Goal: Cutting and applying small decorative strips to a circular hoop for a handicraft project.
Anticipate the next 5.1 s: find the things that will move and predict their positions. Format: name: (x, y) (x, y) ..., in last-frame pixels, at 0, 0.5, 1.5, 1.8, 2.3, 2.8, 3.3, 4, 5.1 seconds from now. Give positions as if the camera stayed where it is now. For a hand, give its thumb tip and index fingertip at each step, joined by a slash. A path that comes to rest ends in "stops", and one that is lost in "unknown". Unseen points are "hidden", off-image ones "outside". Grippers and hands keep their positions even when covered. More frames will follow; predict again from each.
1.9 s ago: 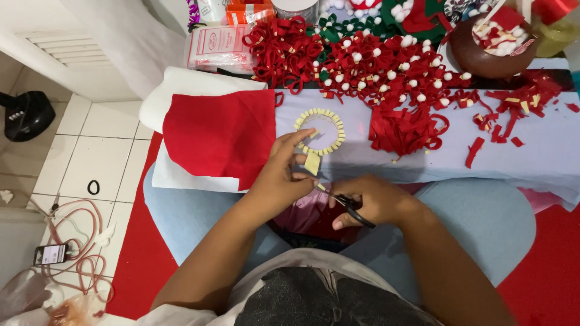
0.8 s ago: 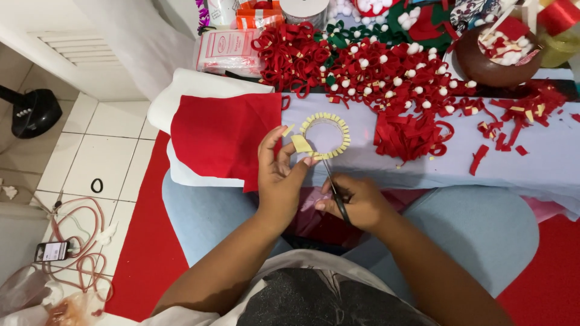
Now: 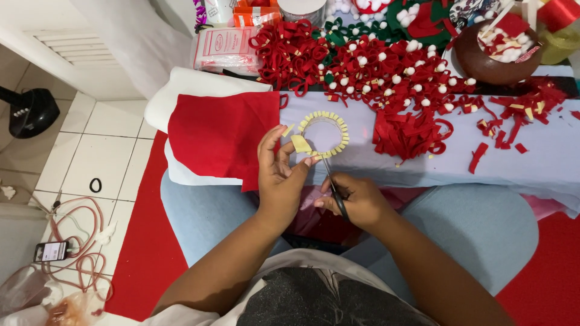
black-handled scissors: (335, 192) (337, 184) (337, 181) (337, 181) (336, 181) (332, 185) (334, 177) (328, 178) (337, 177)
square piece of yellow tape: (300, 144) (294, 139) (284, 119) (284, 118) (283, 118) (281, 119) (286, 124) (300, 137) (285, 120)
small yellow tape strip: (288, 130) (285, 129) (276, 95) (276, 93) (276, 92) (278, 96) (279, 101) hidden (274, 86)
left hand: (310, 160)/(285, 125) (307, 158)/(282, 127) (300, 134)/(277, 95) (298, 133)/(274, 93) (299, 133)/(274, 91) (301, 130)/(270, 88) (300, 143)/(277, 97) (308, 156)/(297, 106) (294, 135)/(272, 83)
right hand: (319, 202)/(323, 194) (323, 194)/(331, 186) (325, 194)/(335, 183) (326, 191)/(335, 183) (324, 193)/(334, 183) (322, 198)/(332, 188) (332, 185)/(339, 171) (334, 189)/(332, 167) (329, 185)/(337, 172)

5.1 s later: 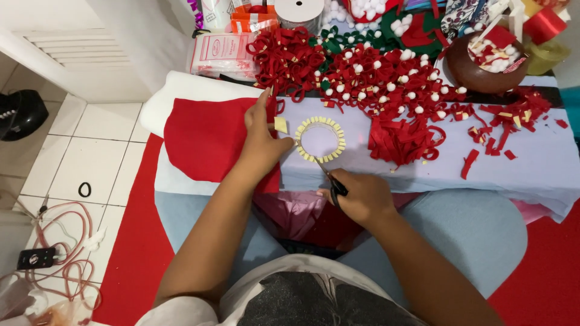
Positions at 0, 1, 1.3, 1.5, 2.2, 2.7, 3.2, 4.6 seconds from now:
black-handled scissors: (333, 182) (331, 183) (331, 183) (331, 183) (332, 182) (345, 174) (388, 160) (343, 174)
square piece of yellow tape: (281, 125) (285, 122) (285, 120) (285, 119) (271, 112) (292, 123) (321, 186) (311, 171)
small yellow tape strip: (271, 91) (275, 81) (277, 80) (279, 78) (276, 85) (275, 90) (343, 152) (329, 144)
left hand: (290, 139)/(269, 88) (292, 135)/(273, 81) (295, 136)/(275, 80) (297, 137)/(276, 80) (288, 116)/(265, 71) (289, 133)/(270, 90) (334, 169)/(340, 147) (322, 150)/(326, 142)
right hand: (325, 189)/(332, 177) (325, 190)/(331, 180) (325, 191)/(330, 181) (324, 192)/(329, 181) (325, 192)/(331, 179) (329, 183)/(339, 170) (364, 158)/(375, 148) (328, 184)/(341, 171)

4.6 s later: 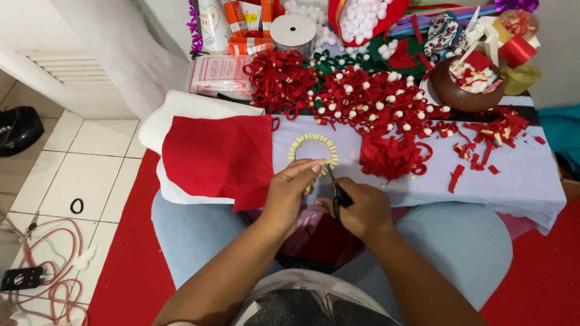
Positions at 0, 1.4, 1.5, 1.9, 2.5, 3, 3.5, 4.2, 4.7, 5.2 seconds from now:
black-handled scissors: (338, 191) (349, 194) (367, 184) (365, 190) (363, 192) (364, 191) (361, 193) (344, 196) (336, 196) (338, 196)
square piece of yellow tape: (308, 188) hidden hidden (314, 173) (315, 174) (310, 173) (310, 173) hidden hidden hidden
small yellow tape strip: (325, 163) (327, 167) (331, 170) (341, 179) (340, 184) (337, 183) (338, 187) (326, 165) (321, 160) (325, 166)
left hand: (319, 169)/(323, 161) (320, 170)/(321, 161) (325, 174)/(327, 166) (334, 184)/(336, 176) (331, 185)/(335, 179) (331, 184)/(332, 173) (332, 185)/(333, 181) (323, 170)/(322, 164) (311, 163)/(317, 158) (318, 168)/(323, 162)
right hand: (324, 200)/(336, 189) (329, 191)/(340, 179) (343, 185)/(356, 177) (342, 182)/(355, 174) (343, 185)/(352, 183) (344, 186)/(351, 183) (342, 187)/(349, 184) (323, 200)/(334, 188) (318, 207)/(329, 192) (321, 202)/(329, 192)

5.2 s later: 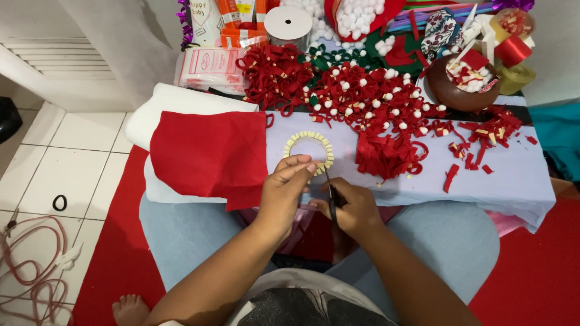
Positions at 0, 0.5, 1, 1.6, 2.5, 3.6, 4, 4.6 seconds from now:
black-handled scissors: (333, 196) (331, 194) (332, 195) (333, 192) (321, 198) (309, 217) stops
square piece of yellow tape: hidden hidden hidden hidden (291, 152) (270, 143) stops
small yellow tape strip: (320, 165) (320, 165) (320, 165) (309, 155) hidden hidden hidden hidden
left hand: (314, 167)/(318, 161) (314, 168)/(318, 161) (314, 168)/(319, 162) (308, 166)/(308, 154) (306, 173)/(288, 128) (281, 157)/(264, 111) (282, 155)/(263, 104) (284, 155)/(261, 107)
right hand: (315, 201)/(324, 191) (315, 200)/(324, 191) (315, 200)/(323, 191) (319, 198)/(326, 191) (311, 201)/(321, 186) (304, 226)/(311, 215) (306, 226)/(315, 216) (304, 226)/(317, 218)

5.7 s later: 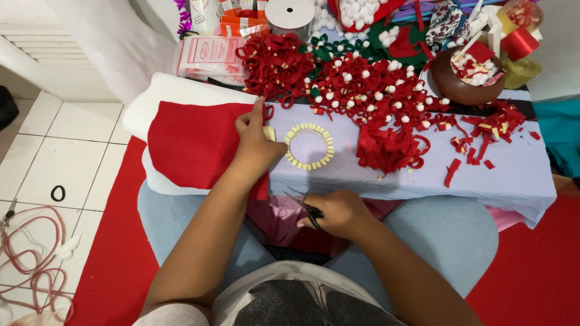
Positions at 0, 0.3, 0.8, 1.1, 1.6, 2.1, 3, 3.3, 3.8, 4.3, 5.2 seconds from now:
black-handled scissors: (309, 209) (309, 209) (309, 210) (311, 211) (320, 213) (358, 169) (356, 172) (356, 174) (346, 186) (343, 193) (344, 197)
square piece of yellow tape: (269, 133) (269, 133) (270, 134) (270, 140) (269, 150) hidden hidden (291, 164) (307, 159) (314, 170) (319, 173)
small yellow tape strip: hidden hidden hidden hidden (269, 104) (287, 132) (284, 128) (298, 129) hidden hidden hidden
left hand: (283, 147)/(260, 100) (283, 147)/(260, 100) (287, 147)/(260, 100) (285, 147)/(258, 98) (271, 133)/(268, 105) (278, 133)/(282, 131) (274, 131)/(282, 126) (287, 140)/(294, 128) (305, 164)/(305, 124) (311, 175)/(317, 133) (319, 176)/(323, 135)
right hand: (303, 219)/(315, 211) (303, 219)/(315, 211) (304, 218)/(312, 211) (306, 221)/(306, 205) (310, 225)/(308, 204) (340, 174)/(346, 165) (338, 172)/(347, 165) (337, 175)/(345, 167) (334, 196)/(342, 181) (331, 204)/(338, 185) (330, 209)/(334, 192)

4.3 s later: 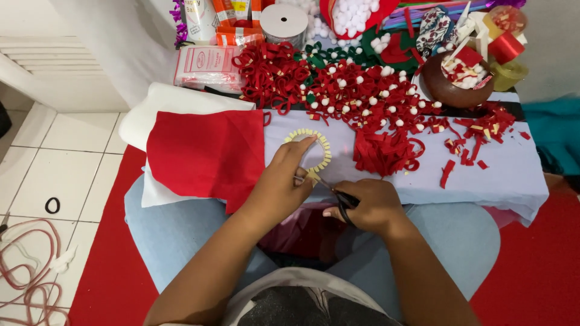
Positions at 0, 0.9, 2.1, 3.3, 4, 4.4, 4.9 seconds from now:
black-handled scissors: (341, 198) (342, 203) (339, 200) (340, 208) (344, 206) (351, 190) (350, 189)
square piece of yellow tape: (312, 177) (317, 180) (315, 177) (309, 155) (298, 144) (308, 151) (304, 148)
small yellow tape strip: hidden hidden hidden (319, 183) (308, 169) (320, 171) (317, 169)
left hand: (308, 182)/(313, 140) (316, 183)/(320, 142) (314, 183)/(319, 142) (312, 177)/(312, 134) (307, 165)/(298, 129) (314, 174)/(313, 136) (310, 172)/(310, 134)
right hand: (329, 210)/(336, 191) (328, 215)/(331, 198) (327, 212)/(330, 198) (321, 222)/(323, 202) (326, 213)/(328, 199) (332, 192)/(339, 177) (330, 192)/(337, 181)

